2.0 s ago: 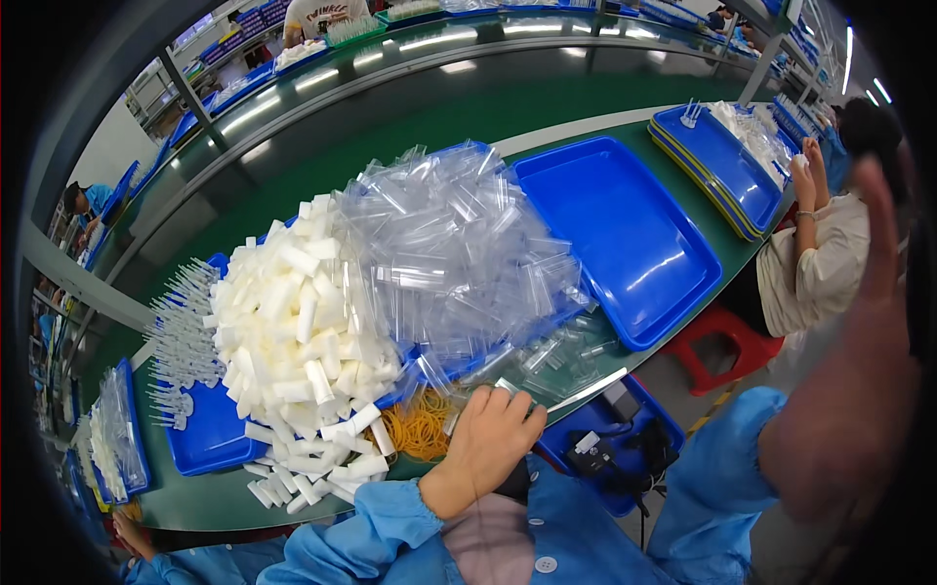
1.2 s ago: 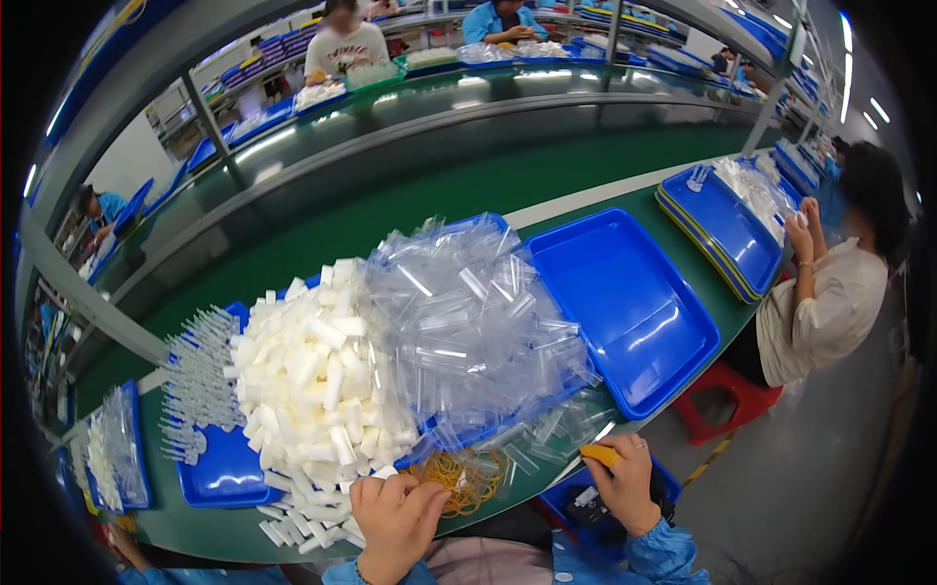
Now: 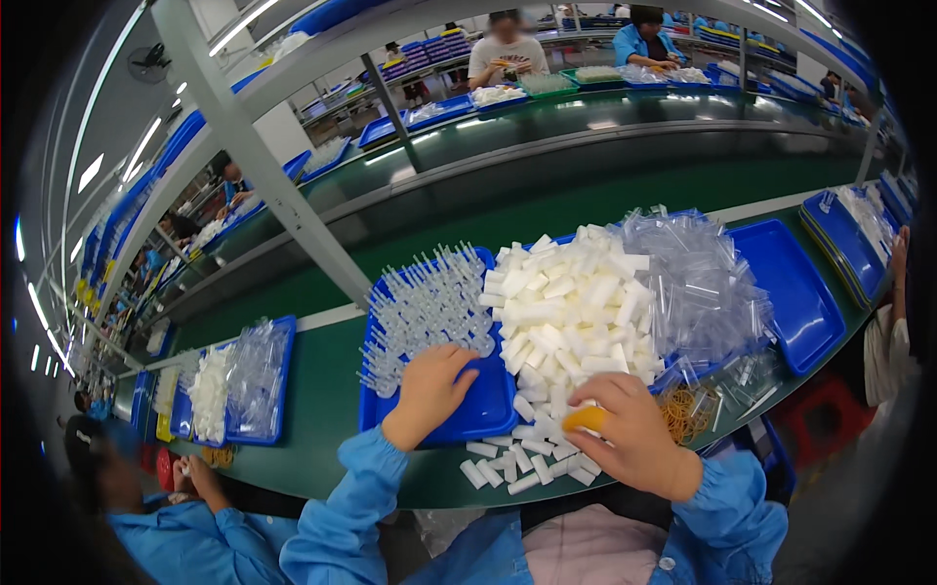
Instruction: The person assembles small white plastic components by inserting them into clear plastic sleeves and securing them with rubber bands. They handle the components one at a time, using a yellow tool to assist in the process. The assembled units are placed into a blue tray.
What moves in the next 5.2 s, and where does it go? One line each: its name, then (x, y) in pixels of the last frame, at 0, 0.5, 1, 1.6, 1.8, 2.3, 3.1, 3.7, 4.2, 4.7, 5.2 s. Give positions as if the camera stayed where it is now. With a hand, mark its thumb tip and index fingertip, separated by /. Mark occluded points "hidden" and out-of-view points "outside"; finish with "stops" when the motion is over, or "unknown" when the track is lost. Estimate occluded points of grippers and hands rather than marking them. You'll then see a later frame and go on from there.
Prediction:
pronged plastic holder: hidden hidden (412, 399) (457, 451) (465, 437) (491, 461) (629, 492) (551, 462) (546, 465) (630, 489) (634, 491)
white foam piece: hidden hidden hidden hidden hidden hidden (666, 449) (558, 446) (555, 449) (648, 486) (650, 489)
white foam piece: hidden hidden hidden hidden hidden hidden (637, 395) (636, 397) (665, 400) (687, 410) (673, 427)
left hand: (474, 375)/(474, 353) (474, 352)/(468, 342) (409, 411)/(400, 397) (455, 459)/(444, 447) (467, 448)/(454, 436) (489, 469)/(478, 467) (614, 510)/(625, 491) (554, 470)/(535, 463) (543, 473)/(530, 462) (624, 516)/(627, 502) (624, 516)/(634, 505)
right hand: (575, 440)/(580, 424) (515, 421)/(523, 404) (534, 437)/(540, 415) (528, 420)/(524, 412) (529, 418)/(525, 409) (604, 401)/(599, 386) (679, 434)/(668, 427) (642, 425)/(641, 408) (662, 409)/(664, 397) (694, 412)/(682, 398) (680, 413)/(669, 416)

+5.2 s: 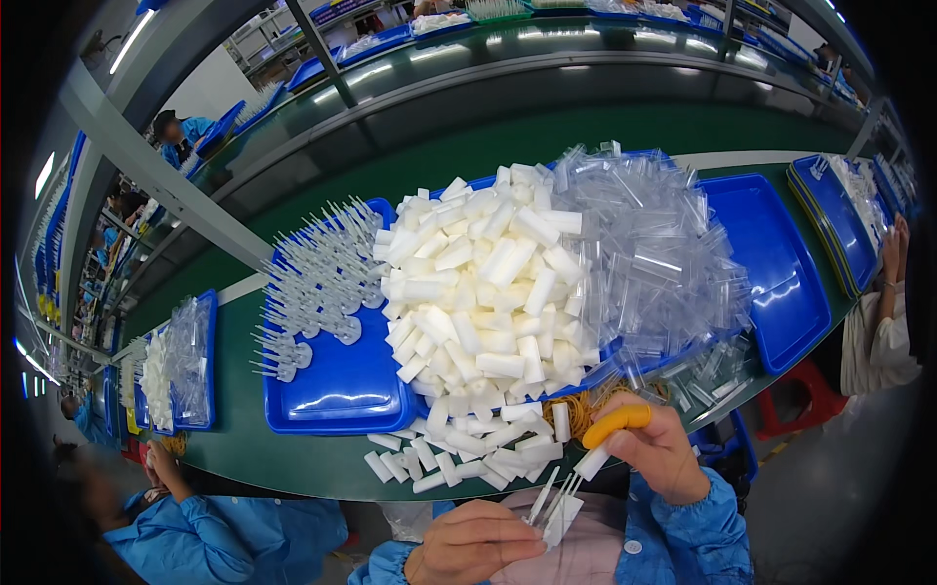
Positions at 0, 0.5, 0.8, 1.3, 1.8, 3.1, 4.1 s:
pronged plastic holder: (542, 522) (539, 524) (535, 519) (498, 506) (427, 476) (531, 518) (522, 512)
white foam piece: (593, 461) (594, 469) (553, 510) hidden hidden hidden hidden
white foam piece: hidden hidden hidden hidden (542, 452) (571, 485) (541, 504)
left hand: (530, 547)/(537, 543) (524, 570)/(522, 556) (529, 544)/(526, 530) (481, 516)/(473, 495) (415, 487)/(404, 469) (508, 535)/(526, 523) (514, 527)/(500, 525)
right hand: (607, 438)/(594, 436) (605, 444)/(595, 439) (565, 494)/(563, 476) (557, 486)/(558, 457) (556, 468)/(556, 445) (580, 464)/(578, 449) (564, 487)/(552, 472)

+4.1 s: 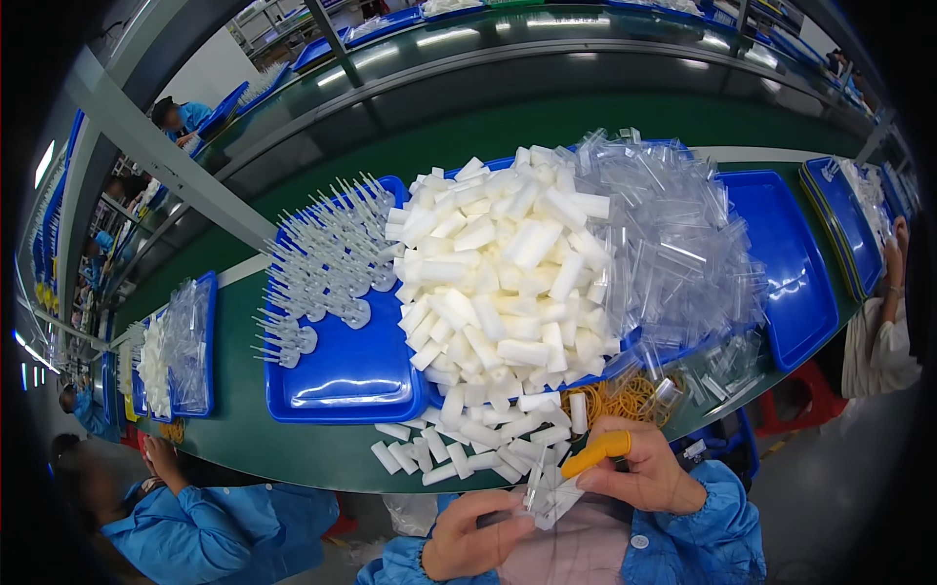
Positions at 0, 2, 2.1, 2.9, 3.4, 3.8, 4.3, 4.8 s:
pronged plastic holder: (539, 506) (552, 504) (554, 504) (541, 499) (517, 477) (526, 491) (562, 507) (562, 505)
white foam piece: hidden (597, 425) (596, 425) (557, 493) hidden hidden hidden hidden
white foam piece: (578, 414) (578, 414) (578, 414) (578, 414) (580, 411) (595, 418) (606, 431) (588, 476)
left hand: (529, 521)/(518, 521) (528, 519)/(537, 507) (532, 519)/(542, 508) (539, 520)/(544, 508) (507, 495)/(498, 474) (515, 512)/(512, 494) (543, 530)/(558, 524) (545, 533)/(568, 526)
right hand: (584, 481)/(572, 466) (606, 412)/(599, 393) (605, 412)/(598, 393) (560, 486)/(561, 468) (582, 425)/(586, 390) (595, 425)/(598, 399) (627, 410)/(614, 403) (595, 456)/(593, 446)

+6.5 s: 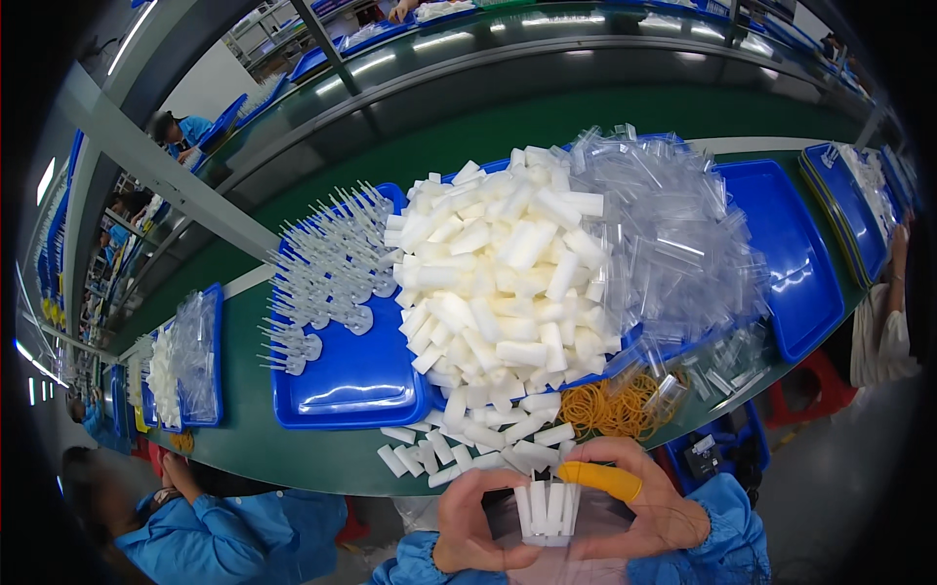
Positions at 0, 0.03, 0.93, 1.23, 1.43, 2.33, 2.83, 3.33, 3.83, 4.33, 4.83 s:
pronged plastic holder: (546, 526) (546, 526) (499, 469) (496, 467) (503, 469) (569, 479) (567, 483) (566, 478) (561, 487) (558, 491) (550, 488)
clear plastic sleeve: hidden hidden hidden hidden hidden (670, 450) (630, 485) (631, 483) (624, 481) (623, 492) (614, 481)
left hand: (548, 540)/(483, 465) (547, 541)/(479, 466) (472, 473)/(480, 432) (440, 455)/(472, 427) (483, 496)/(491, 449) (573, 502)/(562, 447) (571, 508)/(563, 465) (561, 499)/(558, 460) (572, 518)/(560, 481) (574, 517)/(564, 484) (569, 505)/(559, 477)
right hand: (573, 546)/(566, 471) (570, 551)/(564, 474) (673, 439)/(689, 389) (672, 418)/(695, 404) (675, 416)/(695, 399) (685, 454)/(703, 413) (632, 500)/(666, 457) (632, 501)/(667, 457) (623, 502)/(655, 459) (617, 516)/(646, 467) (615, 495)/(634, 449)

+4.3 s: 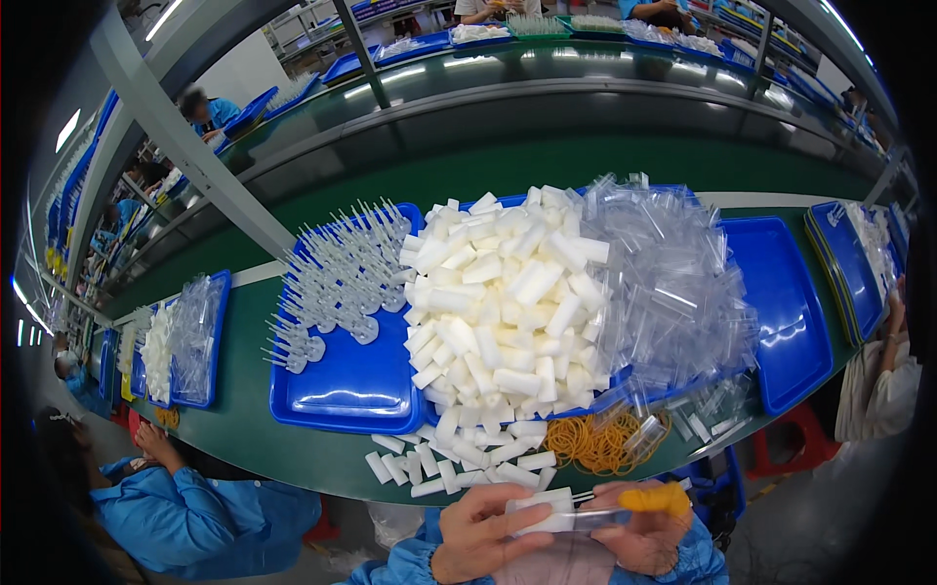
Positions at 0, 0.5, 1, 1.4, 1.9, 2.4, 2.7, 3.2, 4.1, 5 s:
pronged plastic holder: (536, 512) (529, 508) (517, 497) (527, 492) (548, 509) (524, 494) (519, 488) (497, 481) stops
white foam piece: hidden hidden hidden hidden hidden hidden hidden hidden (624, 466) (650, 449)
clear plastic sleeve: (597, 519) (590, 507) (576, 499) (586, 488) (568, 516) hidden hidden hidden hidden hidden
left hand: (548, 538)/(542, 505) (545, 527)/(539, 498) (533, 523)/(518, 488) (514, 522)/(498, 476) (533, 536)/(522, 497) (508, 521)/(502, 477) (497, 513)/(492, 468) (478, 500)/(469, 459) (471, 499)/(466, 460) (479, 502)/(475, 459)
right hand: (589, 541)/(622, 497) (590, 521)/(611, 479) (585, 504)/(599, 476) (599, 495)/(607, 470) (581, 526)/(591, 504) (635, 478)/(651, 451) (649, 441)/(669, 420) (593, 485)/(587, 476) (620, 479)/(623, 457) (655, 453)/(651, 427)

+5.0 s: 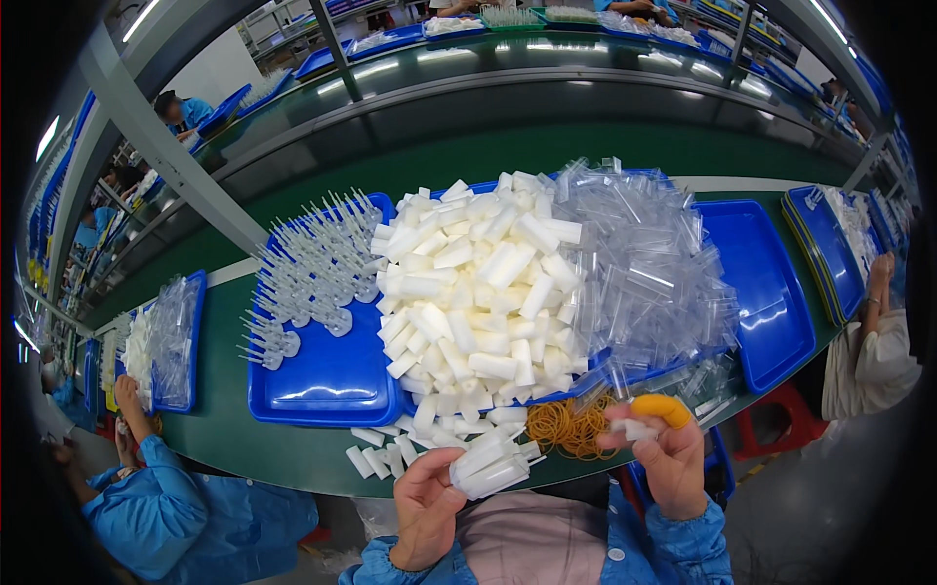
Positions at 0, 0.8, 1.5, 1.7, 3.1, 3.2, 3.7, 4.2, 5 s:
pronged plastic holder: (483, 469) (456, 464) (459, 463) (463, 466) (553, 506) (553, 506) (534, 490) (545, 501) (501, 473)
white foam piece: (634, 430) (535, 438) stops
clear plastic sleeve: hidden hidden (642, 407) (641, 421) (602, 497) (601, 498) (593, 482) (565, 509) (517, 486)
left hand: (462, 492)/(455, 448) (432, 478)/(425, 444) (436, 485)/(430, 445) (438, 483)/(436, 446) (536, 537)/(554, 509) (533, 533)/(544, 501) (523, 520)/(515, 477) (529, 529)/(522, 486) (491, 503)/(470, 454)
right hand: (639, 434)/(633, 408) (618, 428)/(616, 411) (625, 432)/(642, 415) (650, 427)/(665, 406) (620, 504)/(633, 459) (619, 506)/(631, 466) (605, 485)/(616, 461) (578, 520)/(590, 497) (655, 469)/(664, 448)

